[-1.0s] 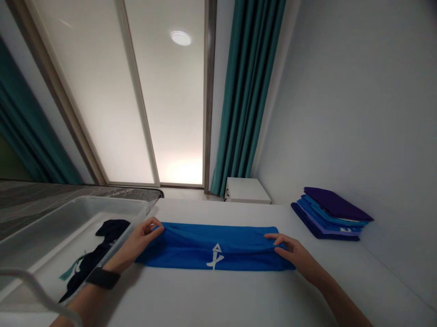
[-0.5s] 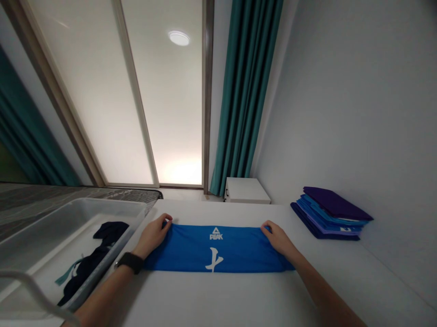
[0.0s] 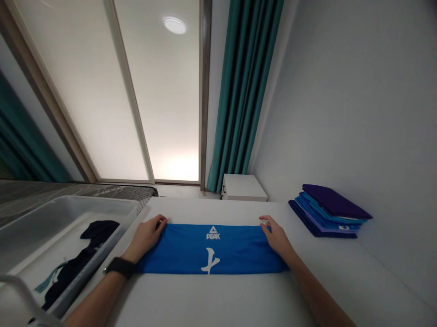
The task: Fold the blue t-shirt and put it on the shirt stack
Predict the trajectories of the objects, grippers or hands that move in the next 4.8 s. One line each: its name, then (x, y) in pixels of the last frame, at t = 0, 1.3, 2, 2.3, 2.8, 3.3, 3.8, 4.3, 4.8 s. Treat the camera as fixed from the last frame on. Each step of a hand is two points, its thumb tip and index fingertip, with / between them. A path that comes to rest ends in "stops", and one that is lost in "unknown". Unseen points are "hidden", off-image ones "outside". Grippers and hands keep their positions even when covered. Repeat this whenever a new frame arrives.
left hand: (165, 221)/(166, 223) (162, 223)/(163, 226) (161, 224)/(163, 223) (160, 224)/(163, 224) (161, 224)/(163, 225) (177, 224)/(178, 221) (261, 228)/(262, 228) (268, 225)/(263, 228) (269, 226)/(265, 226)
right hand: (262, 223)/(259, 219) (264, 226)/(264, 230) (268, 222)/(264, 222) (264, 227)/(262, 227) (267, 228)/(265, 229) (269, 228)/(265, 227) (279, 247)/(277, 258) (278, 253)/(278, 261) (281, 255)/(281, 264)

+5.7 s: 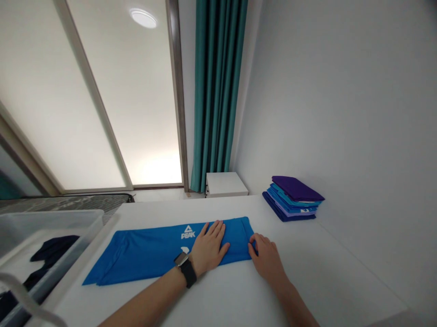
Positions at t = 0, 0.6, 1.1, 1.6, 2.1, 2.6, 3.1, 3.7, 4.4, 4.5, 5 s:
blue t-shirt with white logo: (186, 247) (181, 248) (185, 248) (186, 248) (188, 246) (189, 246) (187, 247) (185, 248) (191, 252) (190, 253) (194, 254)
left hand: (229, 244)/(227, 226) (200, 245)/(201, 226) (175, 244)/(175, 226) unknown
right hand: (251, 244)/(250, 246) (229, 236)/(225, 229) (202, 244)/(205, 225) (201, 243)/(206, 225) (203, 240)/(207, 224) (224, 232)/(226, 219) (215, 237)/(225, 223) unknown

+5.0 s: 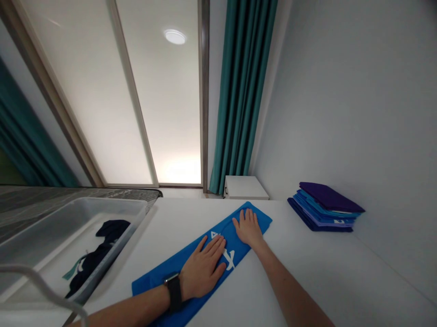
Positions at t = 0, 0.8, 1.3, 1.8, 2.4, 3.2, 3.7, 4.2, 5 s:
blue t-shirt with white logo: (222, 249) (228, 243) (228, 244) (230, 236) (228, 237) (229, 237) stops
left hand: (225, 266)/(229, 242) (230, 278)/(237, 252) (235, 279)/(239, 252) (216, 261)/(223, 239) (211, 252)/(216, 235) (208, 248)/(215, 243) (209, 249)/(216, 242) (212, 259)/(212, 265) (208, 323)/outside
right hand: (234, 219)/(243, 211) (228, 212)/(231, 203) (222, 214)/(229, 205) (217, 215)/(221, 204) unknown

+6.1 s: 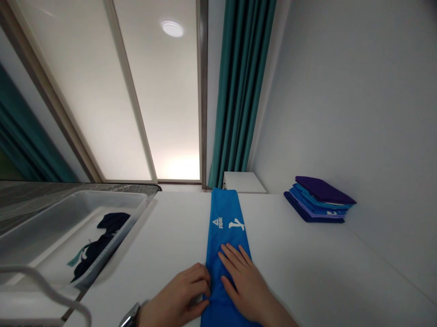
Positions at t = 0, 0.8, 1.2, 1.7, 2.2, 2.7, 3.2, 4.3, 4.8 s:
blue t-shirt with white logo: (228, 229) (228, 230) (228, 231) (229, 231) (228, 231) (228, 230) (227, 243) (223, 230) (224, 229)
left hand: (208, 300)/(210, 304) (211, 279)/(213, 282) (210, 280)/(216, 287) (217, 319)/(220, 289) (213, 276)/(221, 277) (218, 254)/(221, 258) (220, 280)/(219, 284) (212, 222)/(212, 225) (212, 226)/(213, 221)
right hand: (223, 278)/(217, 253) (225, 262)/(219, 242) (223, 302)/(226, 292) (229, 288)/(229, 292) (230, 285)/(225, 274) (244, 283)/(229, 255) (245, 293)/(241, 293) (230, 223)/(229, 226) (229, 219)/(228, 223)

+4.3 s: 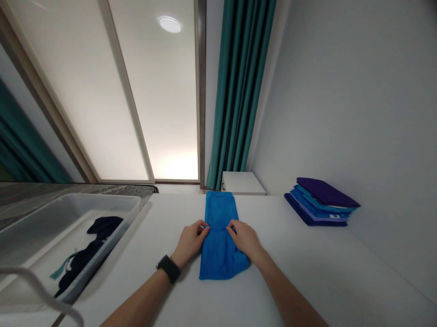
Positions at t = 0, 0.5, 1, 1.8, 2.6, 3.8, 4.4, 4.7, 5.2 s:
right hand: (229, 227)/(228, 231) (228, 223)/(227, 227) (232, 224)/(230, 223) (234, 223)/(231, 224) (228, 226)/(227, 228) (242, 248)/(238, 239) (244, 251)/(238, 244) (244, 253)/(237, 247) (232, 226)/(228, 220)

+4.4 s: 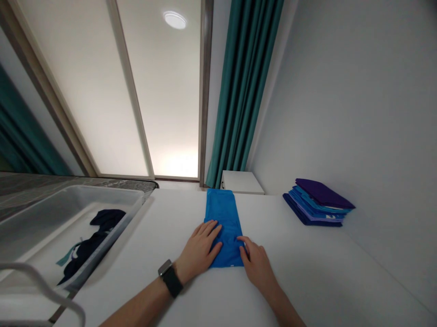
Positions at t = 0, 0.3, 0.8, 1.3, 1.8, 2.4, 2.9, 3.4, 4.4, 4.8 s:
left hand: (220, 242)/(223, 227) (201, 242)/(205, 233) (214, 224)/(217, 216) (218, 225)/(222, 219) (217, 217)/(215, 220) (215, 217)/(216, 212) (222, 242)/(221, 226) (222, 241)/(220, 225) (214, 235)/(219, 221) (228, 250)/(235, 234)
right hand: (242, 246)/(237, 240) (242, 248)/(236, 242) (232, 223)/(228, 217) (229, 227)/(225, 224) (230, 219)/(228, 218) (228, 220)/(226, 219) (229, 218)/(228, 213) (244, 213)/(239, 209) (234, 229)/(232, 217) (240, 215)/(236, 217)

